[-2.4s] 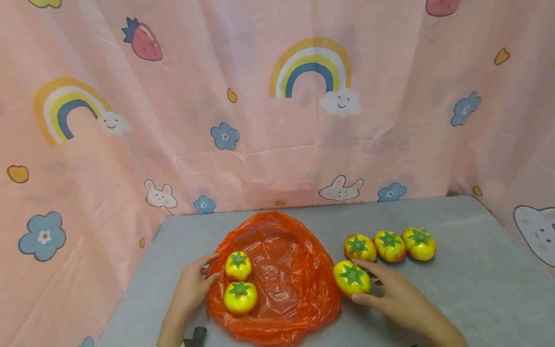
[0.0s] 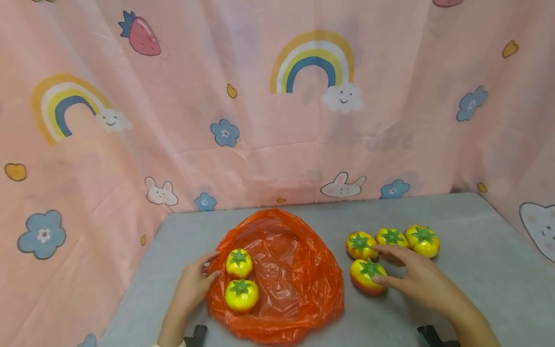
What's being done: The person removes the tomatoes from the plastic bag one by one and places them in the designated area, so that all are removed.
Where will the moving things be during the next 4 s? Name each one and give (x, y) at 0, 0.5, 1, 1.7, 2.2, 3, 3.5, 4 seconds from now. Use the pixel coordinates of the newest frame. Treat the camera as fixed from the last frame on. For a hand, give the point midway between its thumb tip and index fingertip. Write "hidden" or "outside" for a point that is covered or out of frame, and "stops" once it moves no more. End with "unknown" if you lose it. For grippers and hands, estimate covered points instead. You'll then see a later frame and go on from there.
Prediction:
yellow tomato with green top: (241, 295) (241, 295) (241, 295) (241, 295) (240, 297) (252, 291) (257, 287) (267, 284)
right hand: (375, 263) (319, 259) (273, 276) (253, 288) (249, 293) (259, 289) (263, 285) (273, 282)

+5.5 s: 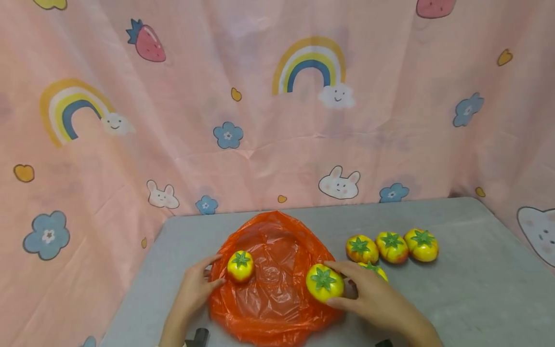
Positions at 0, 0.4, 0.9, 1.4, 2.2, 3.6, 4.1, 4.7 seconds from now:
yellow tomato with green top: (325, 283) (351, 275) (386, 266) (404, 269) (406, 278) stops
right hand: (329, 279) (356, 270) (393, 261) (411, 263) (414, 273) (420, 265) (374, 246) (306, 247)

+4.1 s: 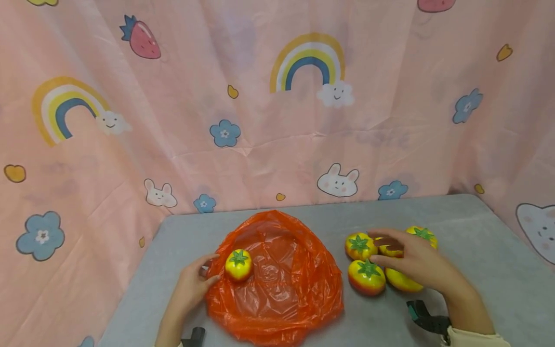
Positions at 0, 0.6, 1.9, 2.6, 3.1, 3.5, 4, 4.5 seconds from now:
yellow tomato with green top: (238, 265) (238, 265) (239, 265) (239, 272) (238, 274) (245, 270) (255, 261) (273, 261)
right hand: (373, 244) (304, 246) (250, 260) (250, 267) (249, 272) (253, 268) (263, 258) (281, 259)

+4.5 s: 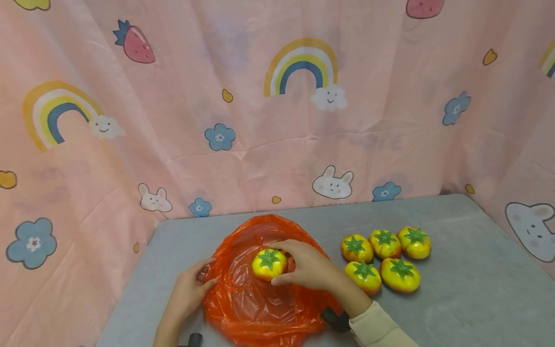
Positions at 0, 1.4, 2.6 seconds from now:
yellow tomato with green top: (270, 264) (340, 272) (415, 254)
right hand: (277, 261) (343, 268) (421, 250)

